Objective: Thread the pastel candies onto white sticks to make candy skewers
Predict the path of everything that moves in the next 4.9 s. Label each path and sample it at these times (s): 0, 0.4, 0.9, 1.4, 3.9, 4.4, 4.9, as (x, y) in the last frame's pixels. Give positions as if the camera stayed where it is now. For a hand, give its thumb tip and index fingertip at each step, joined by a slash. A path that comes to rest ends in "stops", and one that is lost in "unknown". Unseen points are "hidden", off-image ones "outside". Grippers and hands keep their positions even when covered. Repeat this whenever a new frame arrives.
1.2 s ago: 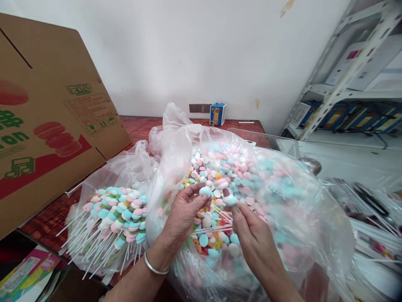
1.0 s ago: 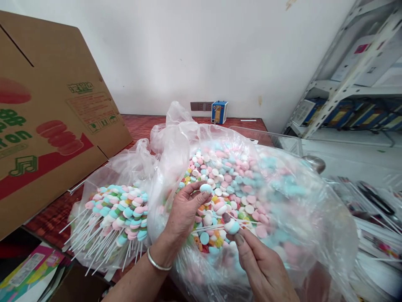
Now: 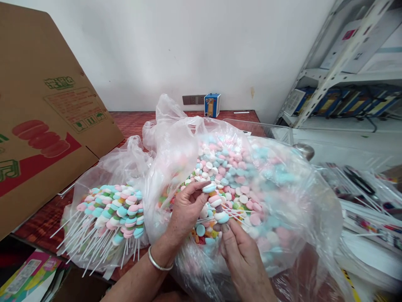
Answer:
pastel candy skewer: (218, 208) (213, 212) (215, 216) (213, 214) hidden hidden hidden
blue and white candy: (209, 188) (206, 190) (212, 197) (206, 196) hidden hidden hidden
left hand: (213, 192)/(211, 184) (205, 180)/(210, 179) (210, 191)/(216, 187) (193, 183)/(211, 179) (210, 261)/(208, 241) unknown
right hand: (221, 225)/(213, 231) (220, 237)/(214, 240) (218, 234)/(210, 228) (219, 231)/(216, 244) outside unknown

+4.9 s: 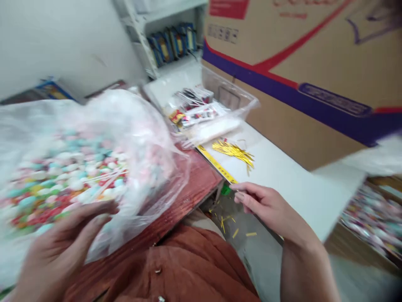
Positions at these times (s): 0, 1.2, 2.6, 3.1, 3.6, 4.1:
large clear plastic bag of candies: (85, 172) (85, 172) (101, 170) (92, 174) (56, 176) (50, 170)
white skewer stick: hidden (81, 182) (108, 85) (112, 101) (117, 122) (124, 149)
right hand: (238, 193)/(228, 189) (101, 178)/(100, 179) (118, 91)/(122, 97) (137, 167)/(144, 173) (128, 178)/(125, 179) (115, 158)/(118, 166)

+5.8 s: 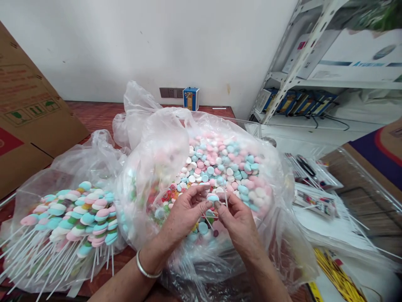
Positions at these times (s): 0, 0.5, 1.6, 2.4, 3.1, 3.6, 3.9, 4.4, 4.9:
white skewer stick: (226, 200) (211, 208) (207, 204) (184, 209) (180, 191) (180, 189) (178, 186) (169, 183) (167, 203)
pastel blue candy: (213, 198) (201, 190) (210, 204) (183, 208) (181, 190) (180, 187) (180, 184) (175, 192) (169, 203)
left hand: (216, 202)/(212, 191) (207, 193)/(205, 185) (182, 204)/(186, 187) (152, 205)/(153, 189) (141, 207)/(146, 205) (148, 208)/(152, 205) (148, 208)/(151, 205) (148, 209)/(151, 205) (157, 193)/(163, 193)
right hand: (214, 200)/(212, 200) (218, 224)/(210, 229) (213, 212)/(212, 221) (195, 219)/(192, 222) (196, 199)/(190, 204) (189, 193)/(190, 201) (188, 191)/(185, 197) (178, 192)/(176, 195) (176, 211)/(170, 214)

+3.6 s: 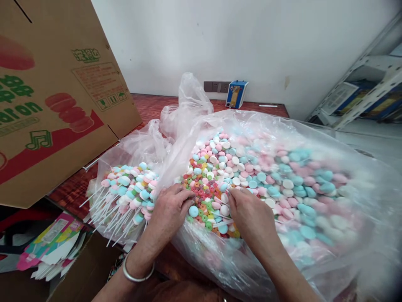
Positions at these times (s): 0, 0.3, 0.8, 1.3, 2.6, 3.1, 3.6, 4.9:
white skewer stick: (224, 189) (223, 186) (213, 180) (218, 202) (250, 186) (261, 193) (262, 195) (252, 213)
pastel blue candy: (224, 187) (225, 184) (222, 192) (218, 202) (250, 183) (259, 187) (259, 190) (251, 212)
blue and pink candy: hidden hidden hidden hidden hidden (251, 193) (251, 198) (244, 198)
left hand: (191, 199)/(195, 197) (191, 200)/(194, 197) (191, 200)/(195, 198) (214, 190)/(213, 190) (237, 189)/(238, 190) (249, 196)/(253, 193) (262, 201)/(254, 192) (247, 206)/(249, 197)
right hand: (234, 196)/(233, 204) (234, 194)/(229, 199) (222, 191)/(219, 194) (226, 213)/(217, 213) (255, 195)/(251, 195) (254, 198)/(252, 203) (258, 203)/(253, 203) (253, 222)/(249, 235)

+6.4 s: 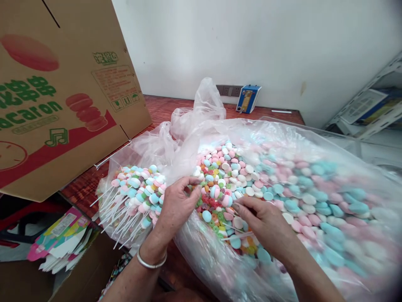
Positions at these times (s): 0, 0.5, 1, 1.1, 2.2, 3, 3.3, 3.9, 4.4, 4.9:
white skewer stick: (225, 200) (238, 208) (261, 229) (270, 235) (281, 196) (286, 198) (295, 199) (280, 222) (278, 222) (270, 216)
pastel blue candy: (228, 200) (242, 210) (256, 229) (264, 235) (282, 196) (288, 200) (296, 200) (284, 232) (282, 230) (270, 221)
blue and pink candy: (215, 192) (229, 198) (253, 212) (265, 220) (276, 185) (280, 187) (293, 185) (275, 213) (274, 211) (267, 206)
small gummy ring: (199, 186) (219, 191) (253, 204) hidden hidden hidden hidden hidden hidden hidden
pastel pink candy: hidden hidden hidden hidden hidden (273, 201) (280, 202) (258, 184) (266, 191) (263, 188)
left hand: (201, 187)/(204, 184) (222, 193)/(219, 192) (259, 199)/(258, 199) (270, 205)/(278, 215) (264, 200)/(270, 201) (280, 198)/(285, 199) (286, 209)/(291, 205) (266, 190)/(259, 182) (272, 197)/(269, 189) (266, 180)/(260, 181)
right hand: (235, 202)/(238, 217) (249, 216)/(251, 233) (265, 248)/(252, 251) (271, 253)/(260, 263) (280, 205)/(277, 208) (287, 209)/(286, 217) (287, 204)/(283, 211) (287, 242)/(283, 262) (282, 234)/(279, 257) (271, 230)/(267, 248)

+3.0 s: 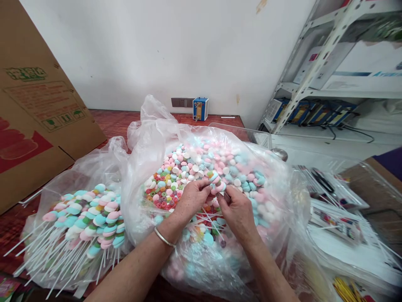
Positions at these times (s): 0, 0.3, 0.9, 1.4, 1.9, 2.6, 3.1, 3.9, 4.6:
white skewer stick: (219, 185) (224, 184) (211, 206) (212, 206) (203, 203) (194, 206) (105, 212) hidden hidden
pastel blue candy: (220, 187) (225, 185) (214, 212) (214, 212) (205, 207) (195, 211) (114, 224) hidden hidden
blue and pink candy: (214, 178) (222, 174) (208, 200) (209, 198) (201, 195) (191, 199) (109, 210) hidden hidden
pastel pink candy: (212, 190) (215, 190) (197, 180) (202, 184) (196, 182) (186, 186) hidden hidden hidden
left hand: (216, 187)/(221, 187) (218, 194)/(223, 190) (202, 183)/(198, 178) (206, 188)/(205, 181) (195, 174)/(196, 176) unknown
right hand: (220, 194)/(220, 201) (218, 191)/(219, 196) (214, 219)/(215, 237) (212, 215)/(214, 235) (204, 214)/(204, 230) (199, 227)/(198, 233) (186, 227)/(181, 227) (208, 221)/(208, 227) (221, 234)/(216, 238)

